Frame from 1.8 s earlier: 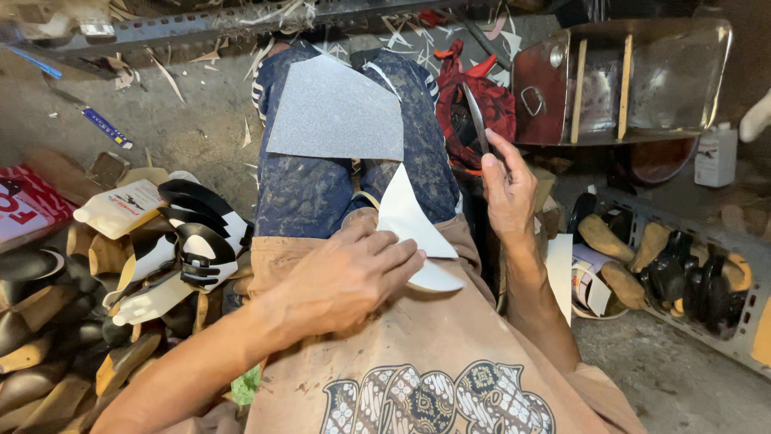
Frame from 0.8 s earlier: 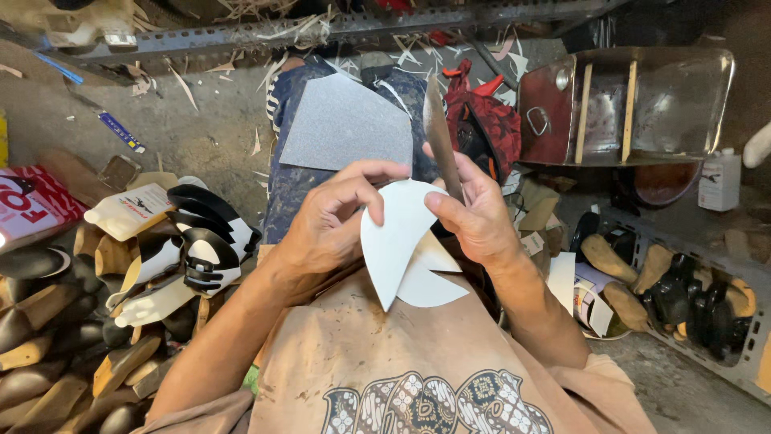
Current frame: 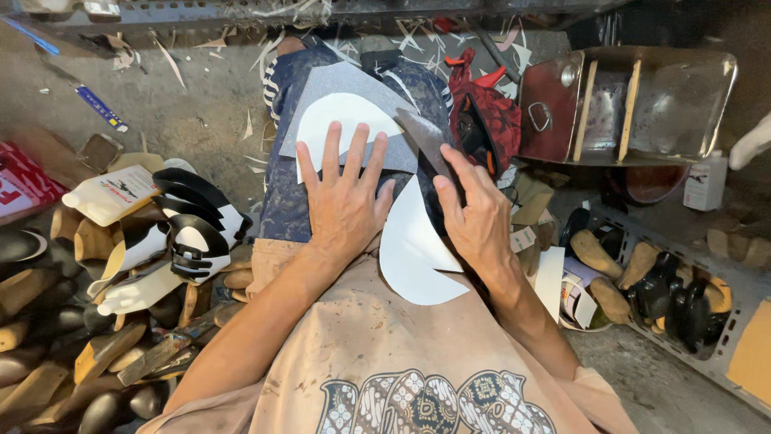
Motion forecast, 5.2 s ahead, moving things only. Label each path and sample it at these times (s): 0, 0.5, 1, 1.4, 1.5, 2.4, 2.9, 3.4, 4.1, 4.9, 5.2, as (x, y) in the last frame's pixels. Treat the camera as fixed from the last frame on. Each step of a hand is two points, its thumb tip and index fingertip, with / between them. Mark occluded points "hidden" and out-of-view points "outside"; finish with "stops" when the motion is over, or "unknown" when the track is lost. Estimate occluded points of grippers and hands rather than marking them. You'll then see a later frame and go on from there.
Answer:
steel skiving knife: (431, 147) (404, 150) (391, 137) (381, 127) (378, 125) (368, 116) (399, 115) (365, 109) (384, 128) (374, 119) (364, 110)
white crescent-shaped shoe piece: (337, 118) (336, 116) (331, 114) (327, 112) (326, 114) (328, 116) (343, 117) (341, 121) (354, 124) (359, 132) (358, 136)
left hand: (389, 178)/(384, 137) (376, 172)/(382, 135) (375, 170)/(379, 137) (374, 172)/(378, 138) stops
right hand: (438, 177)/(441, 146) (416, 179)/(414, 151) (406, 168)/(403, 141) (400, 157)/(394, 131) (397, 154)/(391, 128) (390, 144)/(383, 119) (418, 141)/(414, 114) (385, 141)/(380, 114) (400, 160)/(397, 133) (397, 149)/(390, 123) (384, 140)/(378, 114)

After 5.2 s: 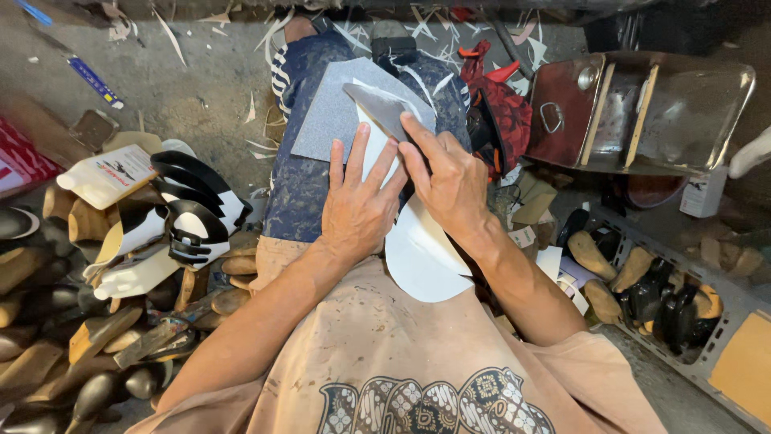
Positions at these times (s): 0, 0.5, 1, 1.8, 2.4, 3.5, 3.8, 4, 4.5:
steel skiving knife: (385, 113) (504, 105) (442, 144) (419, 151) (420, 151) (396, 134) (387, 126) (379, 120) (519, 82)
white crescent-shaped shoe piece: (376, 137) (408, 168) (345, 110) (349, 108) (364, 118) (375, 133) (373, 138) (374, 141) (409, 178)
left hand: (391, 180)/(408, 155) (385, 189)/(399, 182) (397, 178)/(397, 142) (381, 172)/(399, 145) (388, 182)/(409, 155) (388, 185)/(408, 156) (389, 187)/(404, 161) (390, 186)/(404, 161) (383, 185)/(408, 156)
right hand: (404, 146)/(400, 118) (511, 136)/(515, 106) (460, 176)/(460, 147) (436, 181)/(432, 154) (439, 180)/(435, 153) (417, 167)/(414, 138) (409, 158)/(404, 129) (400, 151)/(396, 124) (523, 121)/(527, 94)

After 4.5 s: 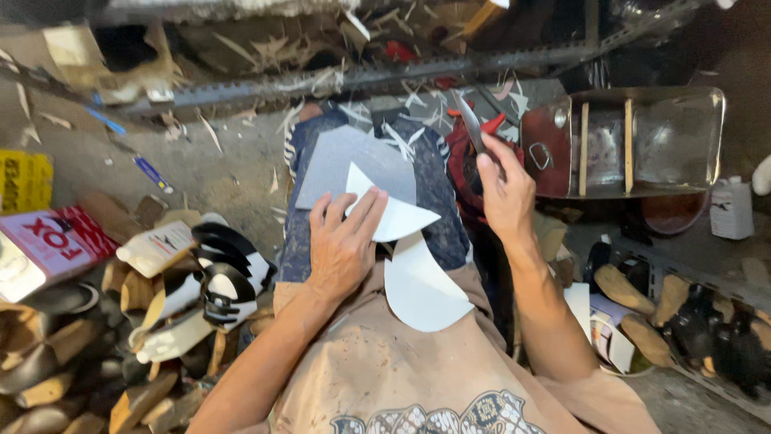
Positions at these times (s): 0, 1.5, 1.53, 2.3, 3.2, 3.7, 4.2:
steel skiving knife: (473, 129) (498, 185) (496, 185) (472, 178) (403, 198) (397, 192) (394, 185)
white crescent-shaped shoe piece: (419, 307) (413, 251) (404, 241) (358, 193) (346, 175) stops
left hand: (370, 222)/(387, 195) (382, 263)/(396, 236) (372, 252)/(385, 226) (338, 217)/(342, 206) (384, 217)/(382, 186) (376, 213)/(382, 187) (375, 213)/(381, 184)
right hand: (483, 158)/(483, 137) (507, 220)/(507, 199) (506, 219)/(506, 199) (485, 212)/(485, 192) (417, 225)/(414, 200) (410, 218)/(407, 194) (409, 213)/(405, 189)

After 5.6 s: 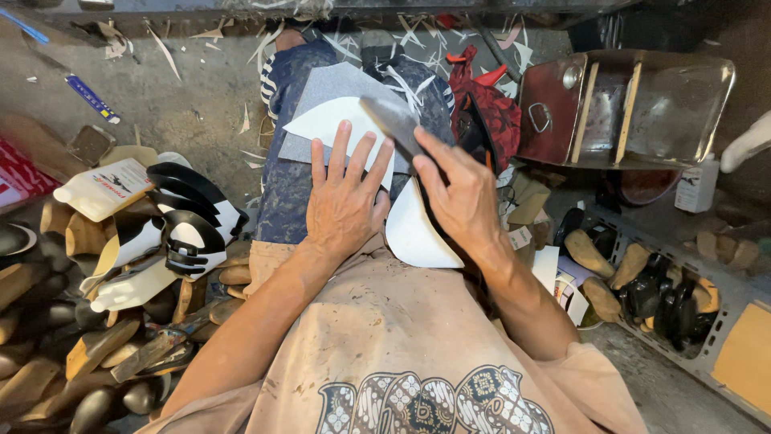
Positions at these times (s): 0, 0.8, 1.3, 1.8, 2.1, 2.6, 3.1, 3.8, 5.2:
steel skiving knife: (398, 127) (392, 138) (416, 140) (397, 140) (385, 130) (366, 118) (457, 77) (429, 151) (386, 136)
white crescent-shaped shoe piece: (343, 122) (350, 124) (367, 128) (360, 130) (358, 131) (358, 145) (399, 171) (337, 114) (334, 117)
left hand: (379, 182)/(390, 144) (377, 178)/(390, 145) (382, 183)/(395, 150) (377, 179)/(396, 149) (377, 179)/(394, 150) (379, 179)/(389, 155) (372, 201)/(393, 187) (378, 178)/(387, 146) (370, 179)/(385, 148)
right hand: (413, 157)/(409, 128) (411, 171)/(408, 143) (435, 173)/(431, 145) (416, 173)/(414, 147) (402, 162)/(398, 135) (390, 149)/(383, 124) (471, 117)/(477, 84) (447, 183)/(443, 155) (407, 166)/(403, 142)

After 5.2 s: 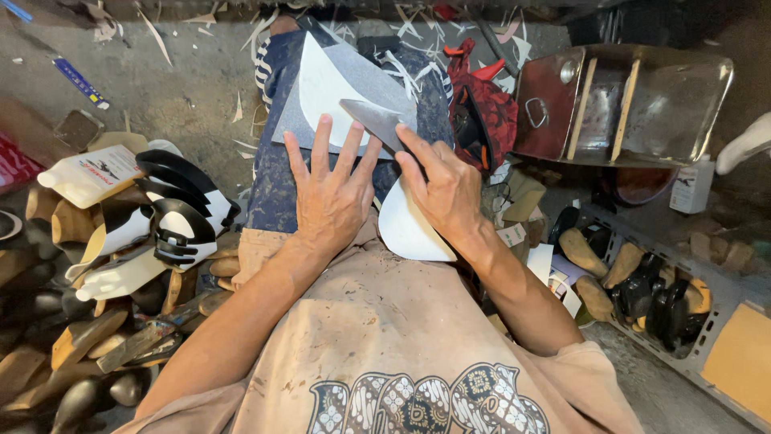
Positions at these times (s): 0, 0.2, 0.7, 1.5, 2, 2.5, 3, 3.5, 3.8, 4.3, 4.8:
steel skiving knife: (379, 124) (377, 121) (368, 118) (353, 111) (507, 74) (543, 122) (521, 141) (510, 146) (488, 140) (418, 147) (404, 142)
white crescent-shaped shoe piece: (326, 102) (334, 107) (341, 119) (360, 131) (392, 157) hidden hidden hidden hidden hidden hidden
white crescent-shaped shoe piece: (405, 227) (405, 227) (405, 227) (405, 227) (405, 227) (405, 227) (419, 231) (434, 230) (357, 124) (342, 113) (339, 112)
left hand: (363, 168)/(378, 137) (368, 178)/(380, 141) (368, 177)/(384, 145) (373, 180)/(388, 154) (365, 156)/(387, 127) unknown
right hand: (400, 155)/(396, 130) (400, 153)/(394, 129) (392, 150)/(387, 125) (379, 141)/(370, 114) (514, 111)/(517, 85) (544, 161)/(550, 139) (525, 179)/(529, 157) (516, 187)/(520, 163) (499, 183)/(501, 157) (432, 181)/(433, 151) (418, 174)/(416, 147)

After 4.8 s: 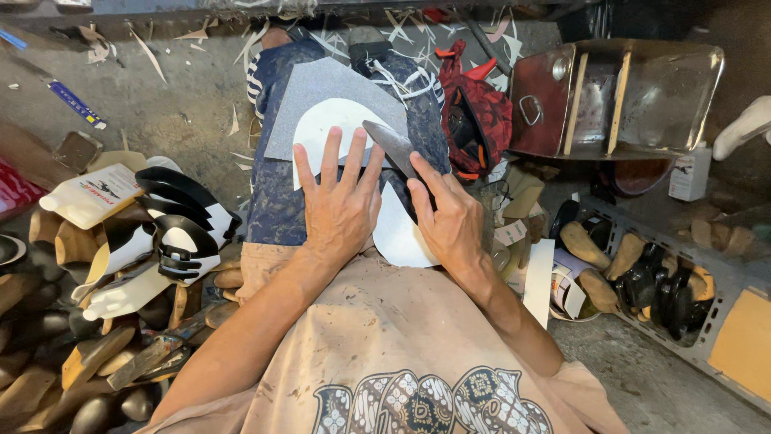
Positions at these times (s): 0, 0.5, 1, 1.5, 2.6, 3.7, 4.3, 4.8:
steel skiving knife: (396, 149) (380, 135) (384, 137) (389, 94) (370, 87) (362, 119) (442, 73) (420, 139)
white crescent-shaped shoe piece: (331, 122) (327, 120) (324, 122) (337, 118) (358, 123) (353, 134) (391, 154) (320, 113)
left hand: (372, 175)/(381, 144) (371, 175)/(379, 145) (369, 178)/(378, 141) (372, 181)/(378, 146) (371, 181)/(384, 152) (370, 181)/(382, 153) (363, 180)/(376, 173) (367, 180)/(374, 145)
right hand: (412, 180)/(409, 153) (401, 164)/(395, 139) (405, 159)/(399, 131) (404, 132)/(398, 102) (391, 125)/(386, 96) (386, 148)/(379, 123) (457, 116)/(454, 89) (440, 169)/(435, 144)

